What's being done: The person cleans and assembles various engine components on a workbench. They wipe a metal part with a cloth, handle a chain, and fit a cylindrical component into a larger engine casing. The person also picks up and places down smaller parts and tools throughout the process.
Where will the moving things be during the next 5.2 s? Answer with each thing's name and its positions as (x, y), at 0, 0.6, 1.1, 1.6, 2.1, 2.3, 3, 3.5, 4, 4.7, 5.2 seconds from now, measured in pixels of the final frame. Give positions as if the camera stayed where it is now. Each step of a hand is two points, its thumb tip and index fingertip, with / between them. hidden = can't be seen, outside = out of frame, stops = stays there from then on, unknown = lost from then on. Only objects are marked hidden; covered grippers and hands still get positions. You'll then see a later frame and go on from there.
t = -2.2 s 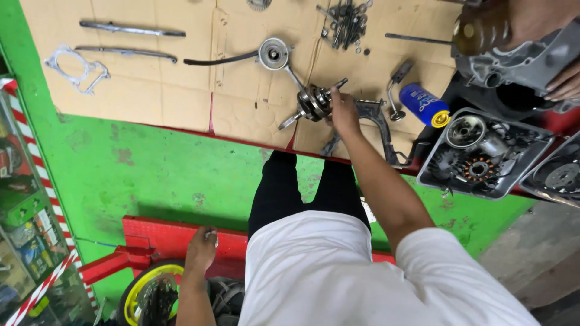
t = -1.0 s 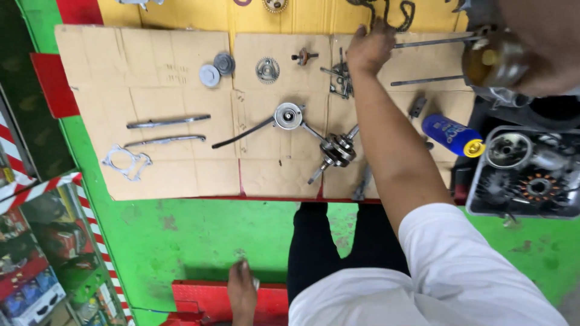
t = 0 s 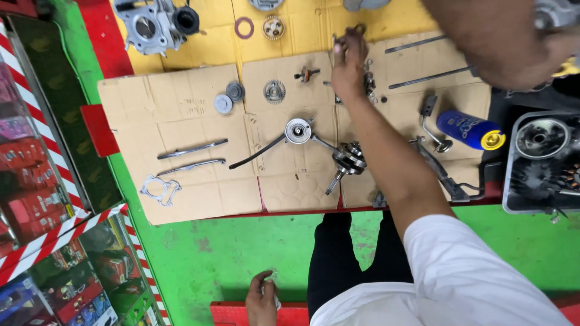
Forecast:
metal timing chain: (356, 33) (350, 240) (535, 321) outside outside outside outside outside outside outside outside
small white cloth: (274, 292) (298, 217) (323, 240) (356, 269) (404, 312) (422, 311) (362, 310) (364, 279) hidden hidden (431, 294)
left hand: (268, 279)/(270, 271) (282, 192)/(302, 178) (429, 227)/(422, 227) (461, 301)/(451, 282) (429, 269)/(428, 257) (434, 269)/(437, 256) (360, 274)/(359, 265) (353, 245)/(361, 237) (382, 277)/(381, 269) outside/(539, 307) (433, 259)/(422, 249)
right hand: (339, 46)/(340, 37) (331, 168)/(314, 165) (455, 226)/(453, 213) (562, 282)/(546, 260) outside outside (568, 230)/(560, 232) outside outside/(578, 224) (552, 278)/(546, 270) outside

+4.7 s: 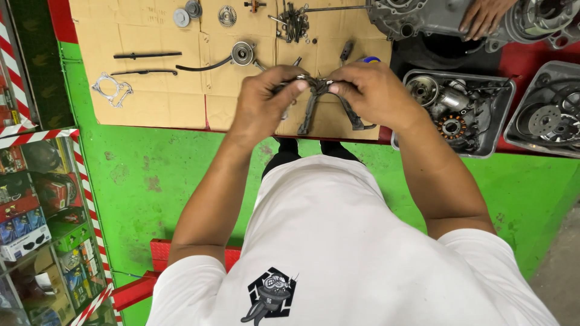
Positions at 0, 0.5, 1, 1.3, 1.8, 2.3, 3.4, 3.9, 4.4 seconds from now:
metal timing chain: (315, 83) (315, 64) (319, 81) (330, 76) (327, 53) outside (351, 9) (356, 9) (343, 28)
small white cloth: hidden (273, 105) (300, 113) (306, 116) (311, 55) (315, 5) hidden hidden hidden
left hand: (303, 85)/(305, 75) (273, 73)/(268, 68) (319, 96)/(315, 63) (324, 91)/(326, 92) (317, 49)/(317, 51) outside outside/(354, 1) outside/(358, 0) outside/(360, 5)
right hand: (333, 87)/(331, 83) (371, 47)/(374, 54) (329, 78)/(327, 66) (341, 65)/(343, 61) (351, 33)/(349, 38) (354, 7)/outside (365, 36)/(377, 22) (393, 30)/(393, 20) (355, 47)/(355, 39)

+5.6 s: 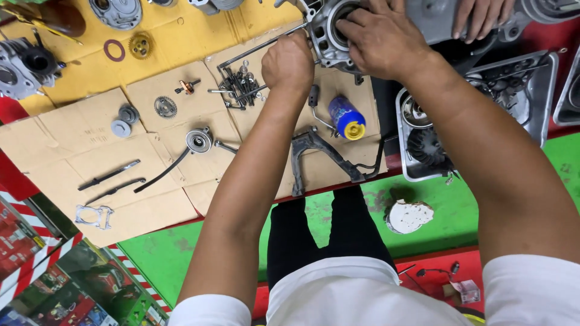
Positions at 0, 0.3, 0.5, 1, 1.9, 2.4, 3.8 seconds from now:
steel crankshaft with connecting rod: (237, 151) (237, 151) (237, 151) (237, 151) (237, 151) (237, 151) (252, 160)
left hand: (294, 42)/(297, 50) (292, 53)/(295, 49) (293, 53)/(294, 49) (300, 47)/(301, 52) (300, 43)/(304, 48) (274, 60)/(260, 54) (229, 145)/(239, 155)
right hand: (349, 44)/(339, 22) (343, 39)/(349, 28) (345, 40)/(349, 32) (335, 52)/(348, 31) (354, 72)/(352, 27) (347, 77)/(348, 26) (238, 143)/(258, 145)

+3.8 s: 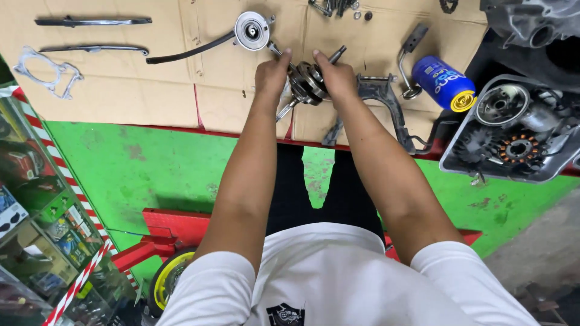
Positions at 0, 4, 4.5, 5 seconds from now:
steel crankshaft with connecting rod: (307, 83) outside outside outside
left hand: (293, 51)/(288, 70) outside unknown

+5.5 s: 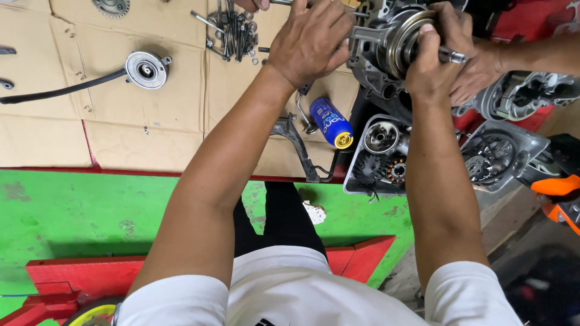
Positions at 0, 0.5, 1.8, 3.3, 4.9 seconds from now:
right hand: (430, 27)/(431, 5) (431, 29)/(433, 2) (425, 26)/outside (485, 7)/(449, 42) (452, 50)/(453, 45)

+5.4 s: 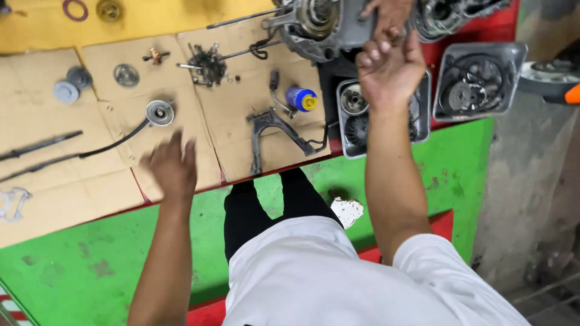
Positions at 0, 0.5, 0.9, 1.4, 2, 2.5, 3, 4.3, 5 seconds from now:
small white cloth: hidden hidden hidden (270, 172) (307, 156) (311, 152) (299, 165) (221, 263) (139, 271)
left hand: (197, 141)/(187, 128) (168, 247)/(155, 243) (173, 208)/(159, 202) (279, 168)/(263, 147) (314, 158)/(297, 139) (305, 164)/(297, 139) (303, 170)/(291, 169) (213, 255)/(211, 257) (132, 273)/(132, 268)
right hand: (414, 30)/(397, 32) (395, 87)/(399, 63) (309, 133)/(308, 114) (270, 162)/(260, 155) (304, 145)/(296, 168) (308, 158)/(297, 148) (305, 159)/(306, 154) (353, 134)/(352, 127) (311, 203)/(316, 200)

